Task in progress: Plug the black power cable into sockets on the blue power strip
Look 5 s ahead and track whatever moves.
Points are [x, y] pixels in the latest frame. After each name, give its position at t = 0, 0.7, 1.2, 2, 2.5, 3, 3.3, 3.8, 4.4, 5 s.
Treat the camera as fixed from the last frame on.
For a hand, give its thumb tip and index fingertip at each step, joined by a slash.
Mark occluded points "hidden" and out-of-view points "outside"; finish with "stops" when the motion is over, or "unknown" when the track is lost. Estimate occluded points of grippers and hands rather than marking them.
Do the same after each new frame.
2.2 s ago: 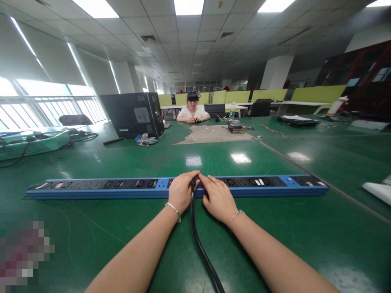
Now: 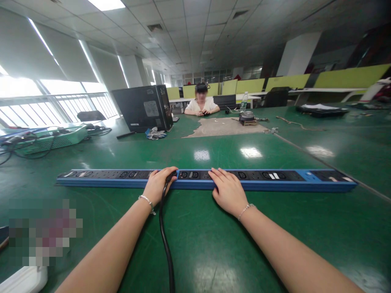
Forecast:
black power cable with plug: [161, 225] [119, 224] [121, 225] [125, 226] [125, 223] [137, 217] [150, 218] [152, 221] stops
left hand: [176, 178]/[178, 171] [140, 172]/[141, 166] [142, 175]/[144, 168] [144, 176]/[145, 169] [141, 173]/[142, 168] [156, 170]/[157, 161] [170, 174]/[171, 166] [174, 177]/[176, 169] stops

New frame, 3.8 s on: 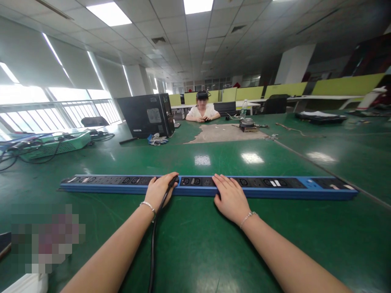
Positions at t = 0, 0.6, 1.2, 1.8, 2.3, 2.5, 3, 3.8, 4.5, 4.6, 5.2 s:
black power cable with plug: [154, 228] [155, 227] [155, 228] [184, 225] [197, 228] [197, 229] [199, 231] [201, 228] [204, 228] [210, 225] [289, 237]
left hand: [176, 183]/[178, 175] [177, 184]/[178, 175] [176, 183]/[178, 176] [205, 178]/[205, 171] [211, 182]/[210, 176] [211, 183]/[212, 176] [204, 190]/[205, 175] [203, 177]/[200, 176] [203, 180]/[200, 175] [206, 183]/[200, 175] [213, 190]/[200, 175]
right hand: [219, 194]/[213, 178] [224, 194]/[220, 177] [224, 194]/[220, 177] [222, 194]/[220, 177] [221, 194]/[220, 177] [222, 194]/[220, 177] [211, 192]/[205, 179] [204, 175]/[203, 173] [205, 172]/[205, 169] [211, 166]/[208, 164] [256, 170]/[251, 169]

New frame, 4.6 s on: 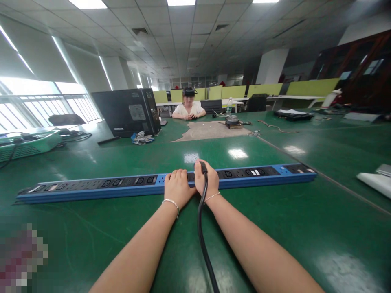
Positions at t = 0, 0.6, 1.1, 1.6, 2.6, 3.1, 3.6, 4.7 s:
black power cable with plug: [199, 224] [272, 226] [259, 231] [262, 234] [307, 230] [304, 232] [312, 226] [318, 234]
left hand: [194, 181]/[188, 174] [201, 188]/[188, 173] stops
right hand: [198, 164]/[196, 162] [242, 165]/[237, 164] [237, 171]/[237, 164] [239, 168]/[236, 166] [276, 163]/[271, 161] [270, 168]/[268, 161] [293, 159]/[284, 156] [282, 167]/[281, 164]

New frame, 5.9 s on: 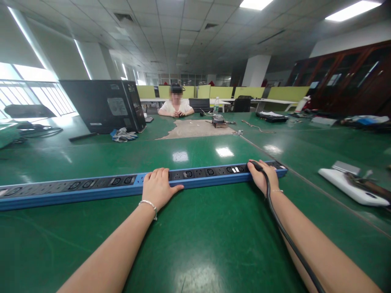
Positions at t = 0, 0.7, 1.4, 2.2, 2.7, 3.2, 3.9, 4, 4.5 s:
black power cable with plug: [277, 220] [273, 221] [285, 214] [247, 218] [238, 222] [240, 223] [224, 221] [217, 223] [190, 230]
left hand: [182, 185]/[170, 170] [181, 185]/[170, 171] [182, 185]/[170, 171] [182, 186]/[170, 171] [182, 186]/[170, 171] [182, 185]/[170, 171] [182, 186]/[170, 171] [182, 186]/[170, 171] [173, 180]/[171, 167]
right hand: [250, 164]/[248, 162] [249, 166]/[249, 162] [265, 158]/[260, 156] [221, 164]/[220, 161] [220, 169]/[221, 163] [220, 168]/[221, 163] [193, 168]/[191, 166] [187, 167]/[186, 166] [173, 168]/[176, 169]

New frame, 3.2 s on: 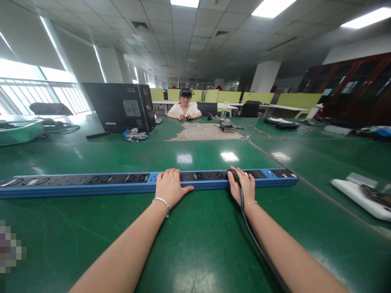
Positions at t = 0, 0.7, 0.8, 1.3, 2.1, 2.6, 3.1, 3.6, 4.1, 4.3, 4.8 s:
black power cable with plug: [248, 228] [234, 224] [226, 225] [200, 230] [188, 223] [190, 227] [190, 227] [158, 228] [138, 229] [137, 232] [142, 232]
left hand: [192, 187]/[181, 172] [192, 188]/[181, 172] [192, 187]/[181, 172] [184, 181]/[181, 168] [188, 183]/[193, 170] [189, 179]/[194, 170] [188, 175]/[192, 168] [159, 164]/[159, 158] [154, 175]/[156, 167] [154, 176]/[157, 169] [157, 181]/[159, 172]
right hand: [230, 173]/[230, 168] [205, 170]/[202, 169] [199, 169]/[196, 169] [184, 169]/[187, 170] [194, 187]/[190, 171] [197, 188]/[192, 172] stops

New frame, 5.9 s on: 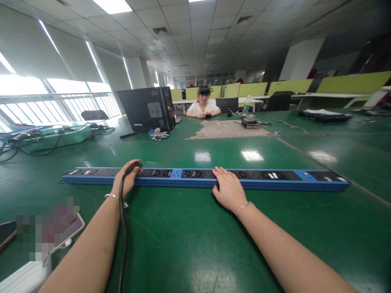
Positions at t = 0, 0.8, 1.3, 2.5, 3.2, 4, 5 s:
black power cable with plug: [123, 220] [131, 225] [131, 226] [159, 225] [160, 228] [162, 227] [186, 222]
left hand: [139, 166]/[140, 161] [148, 175]/[149, 168] [147, 174]/[149, 168] [176, 173]/[178, 166] [178, 176]/[180, 168] [177, 175]/[179, 169] [205, 170]/[206, 162]

